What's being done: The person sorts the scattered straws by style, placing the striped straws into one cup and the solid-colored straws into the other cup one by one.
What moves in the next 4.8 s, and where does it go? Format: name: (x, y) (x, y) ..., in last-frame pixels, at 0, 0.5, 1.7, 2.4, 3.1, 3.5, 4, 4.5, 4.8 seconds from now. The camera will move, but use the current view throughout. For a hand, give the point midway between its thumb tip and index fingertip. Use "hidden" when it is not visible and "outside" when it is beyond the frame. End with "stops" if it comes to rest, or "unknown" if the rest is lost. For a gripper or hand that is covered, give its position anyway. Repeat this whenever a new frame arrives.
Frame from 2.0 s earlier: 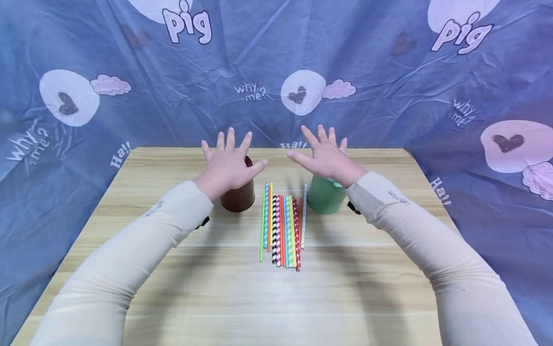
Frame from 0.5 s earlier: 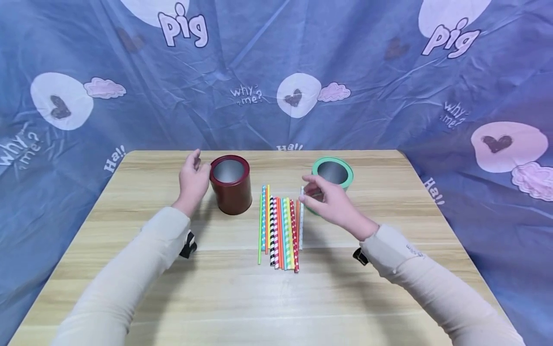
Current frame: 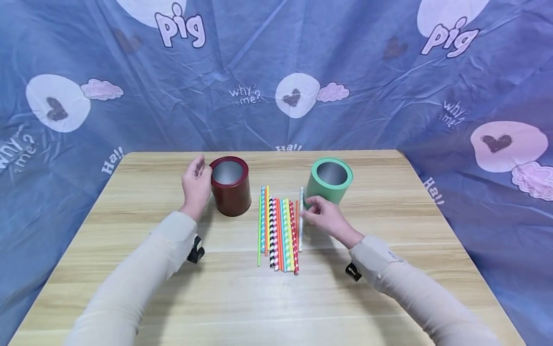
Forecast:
pale cream patterned straw: (301, 220) (301, 220) (300, 219) (298, 220) (285, 194) (277, 173) (267, 153) (255, 145) (251, 138)
right hand: (309, 209) (308, 221) (305, 226) (303, 225) (292, 199) (283, 179) (271, 159) (257, 152) (252, 147)

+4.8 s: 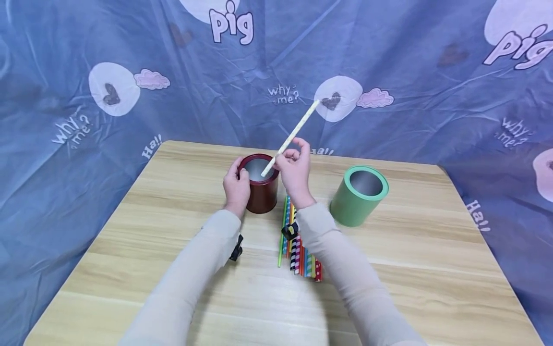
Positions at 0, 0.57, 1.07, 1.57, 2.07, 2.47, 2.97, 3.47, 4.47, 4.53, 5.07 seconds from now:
pale cream patterned straw: (289, 138) (281, 144) (280, 159) (271, 171) stops
red straw with white spots: (318, 270) (318, 270) (318, 270) (318, 270) (318, 270) (318, 270) (318, 270) (318, 270) (318, 270) (318, 270) (317, 241)
right hand: (289, 148) (281, 155) (277, 158) (279, 155) (285, 156) (303, 167) (315, 184) (322, 205) (324, 231) stops

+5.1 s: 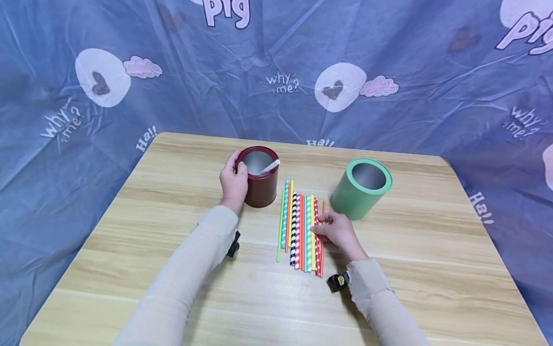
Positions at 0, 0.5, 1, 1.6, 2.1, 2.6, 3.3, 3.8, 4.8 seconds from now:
red straw with white spots: (317, 239) (318, 236) (322, 235) (324, 233) (321, 232) (323, 231) (314, 218) (316, 199) (321, 164)
right hand: (322, 227) (320, 227) (323, 226) (324, 224) (324, 224) (324, 218) (325, 203) (331, 188) (337, 160)

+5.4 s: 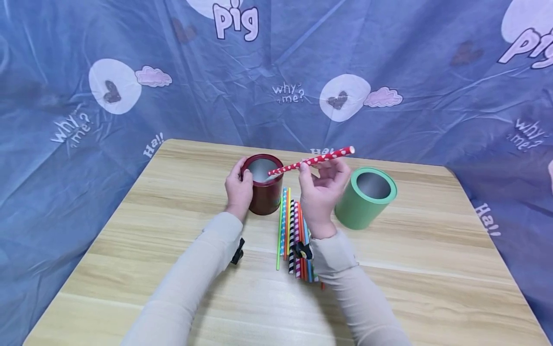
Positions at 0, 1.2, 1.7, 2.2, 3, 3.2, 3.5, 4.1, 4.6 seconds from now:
red straw with white spots: (310, 161) (274, 176) stops
thick solid yellow straw: (316, 237) (316, 237) (316, 237) (316, 237) (313, 238) (313, 238) (315, 235) (317, 233) (318, 222)
right hand: (321, 160) (301, 167) (321, 182) (318, 213) (315, 223) (315, 222) (317, 221) (317, 218) (322, 206)

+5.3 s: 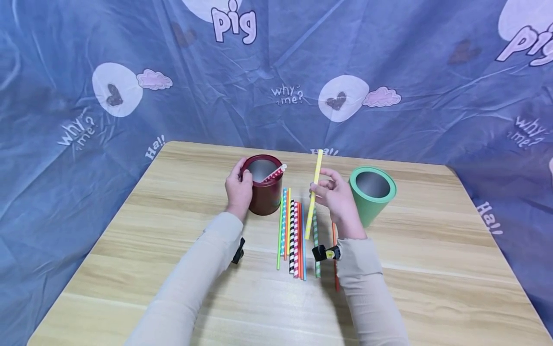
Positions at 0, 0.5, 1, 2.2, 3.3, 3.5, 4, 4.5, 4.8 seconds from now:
thick solid yellow straw: (314, 194) (311, 174) (311, 156) (299, 156) (288, 166) (281, 171) (274, 176) stops
right hand: (321, 178) (320, 157) (322, 142) (309, 150) (296, 162) (297, 162) (304, 164) (313, 171) (322, 179)

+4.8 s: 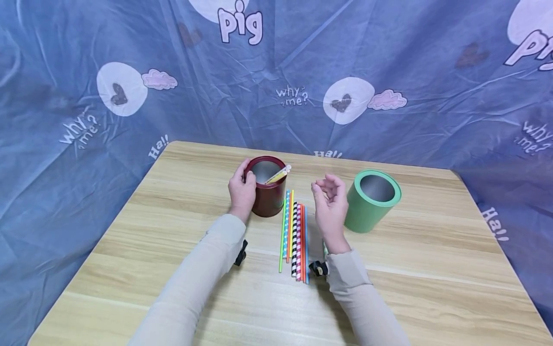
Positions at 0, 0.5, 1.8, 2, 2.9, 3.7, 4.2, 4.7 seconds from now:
green and white striped straw: (326, 250) (326, 250) (326, 244) (325, 244) (324, 242) (326, 242) (326, 240) (322, 228)
right hand: (326, 181) (335, 196) (329, 230) (328, 230) (329, 229) (331, 226) (333, 222) (333, 211)

